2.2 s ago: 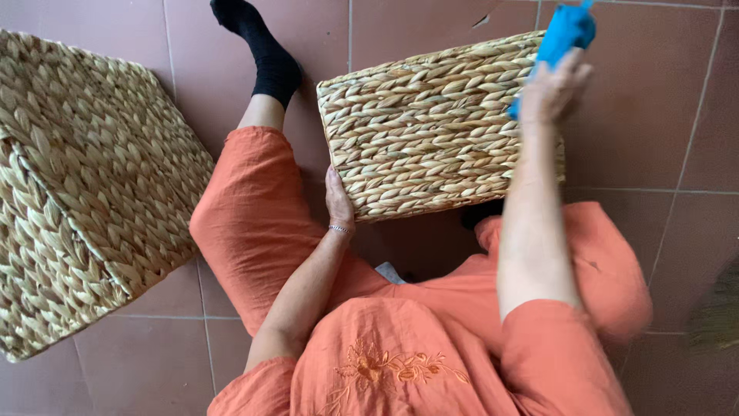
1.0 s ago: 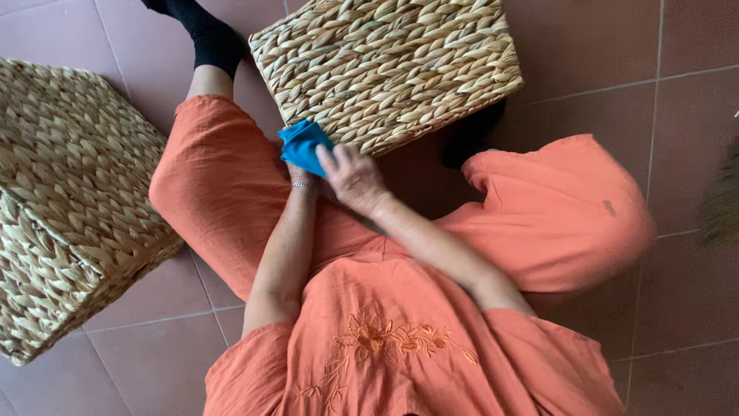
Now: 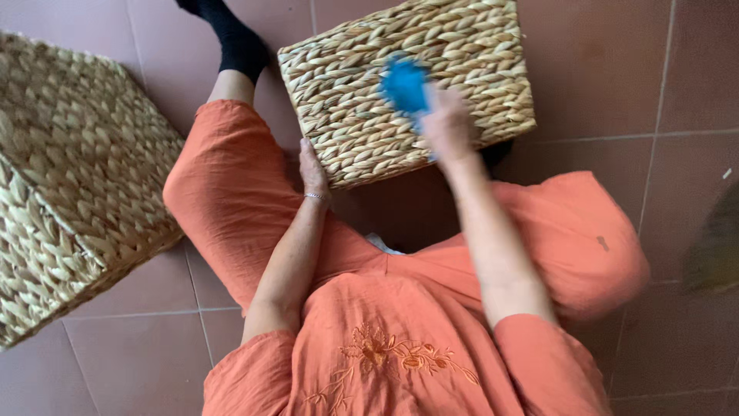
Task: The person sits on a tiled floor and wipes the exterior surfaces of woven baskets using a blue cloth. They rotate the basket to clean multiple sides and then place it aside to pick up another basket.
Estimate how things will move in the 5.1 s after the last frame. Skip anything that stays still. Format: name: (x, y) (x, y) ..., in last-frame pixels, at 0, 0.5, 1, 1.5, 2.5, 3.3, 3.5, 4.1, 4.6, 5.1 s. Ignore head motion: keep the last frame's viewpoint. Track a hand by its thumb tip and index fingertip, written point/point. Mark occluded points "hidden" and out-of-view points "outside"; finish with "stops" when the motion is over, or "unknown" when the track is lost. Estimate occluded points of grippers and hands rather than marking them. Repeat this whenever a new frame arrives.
blue cloth: (406, 89) (378, 70) (493, 19) (539, 32) outside outside (305, 72) (332, 61) (320, 68) (285, 90)
small rectangular woven basket: (406, 88) (412, 95) (403, 97) (407, 96) (407, 60) (414, 48) (413, 40) (403, 30) stops
left hand: (299, 128)/(320, 122) (303, 138)/(319, 138) (305, 134)/(295, 123) (283, 80)/(292, 75) (320, 137)/(295, 121) (331, 136)/(302, 121) (325, 133)/(299, 117) (332, 106)/(325, 85) (316, 91)/(309, 68) (292, 93)/(296, 81)
right hand: (419, 106)/(422, 87) (375, 96)/(382, 83) (502, 20)/outside (538, 9)/outside (456, 29)/outside outside (333, 93)/(328, 62) (358, 67)/(349, 56) (346, 80)/(338, 72) (301, 149)/(300, 84)

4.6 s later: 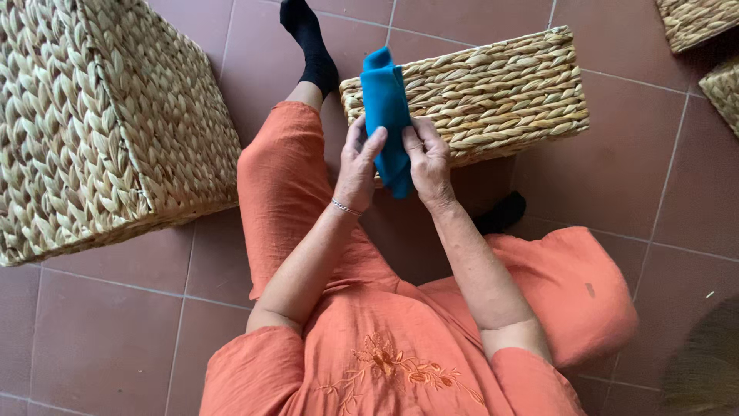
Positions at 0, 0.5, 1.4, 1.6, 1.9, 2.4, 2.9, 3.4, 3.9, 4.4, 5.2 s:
blue cloth: (386, 113) (354, 123) (339, 133) (390, 92) (570, 74) (435, 97) (587, 132) (621, 95) (401, 204) (506, 88) (537, 43)
small rectangular woven basket: (466, 102) (466, 102) (461, 115) (461, 119) (465, 118) (458, 125) (452, 126) (470, 109) (457, 134) (454, 154) (463, 156)
left hand: (378, 130)/(375, 111) (357, 127)/(360, 118) (360, 176)/(341, 150) (358, 180)/(339, 155) (366, 178)/(342, 152) (358, 179)/(337, 152) (349, 181)/(341, 164) (344, 173)/(363, 164) (338, 158)/(350, 159) (385, 112)/(392, 119) (384, 109)/(392, 122)
right hand: (405, 129)/(398, 121) (354, 173)/(375, 120) (370, 156)/(370, 142) (416, 115)/(414, 106) (554, 85)/(574, 63) (450, 126)/(458, 107) (592, 131)/(600, 124) (605, 116)/(632, 65) (410, 236)/(412, 197) (515, 131)/(526, 107) (520, 86)/(553, 41)

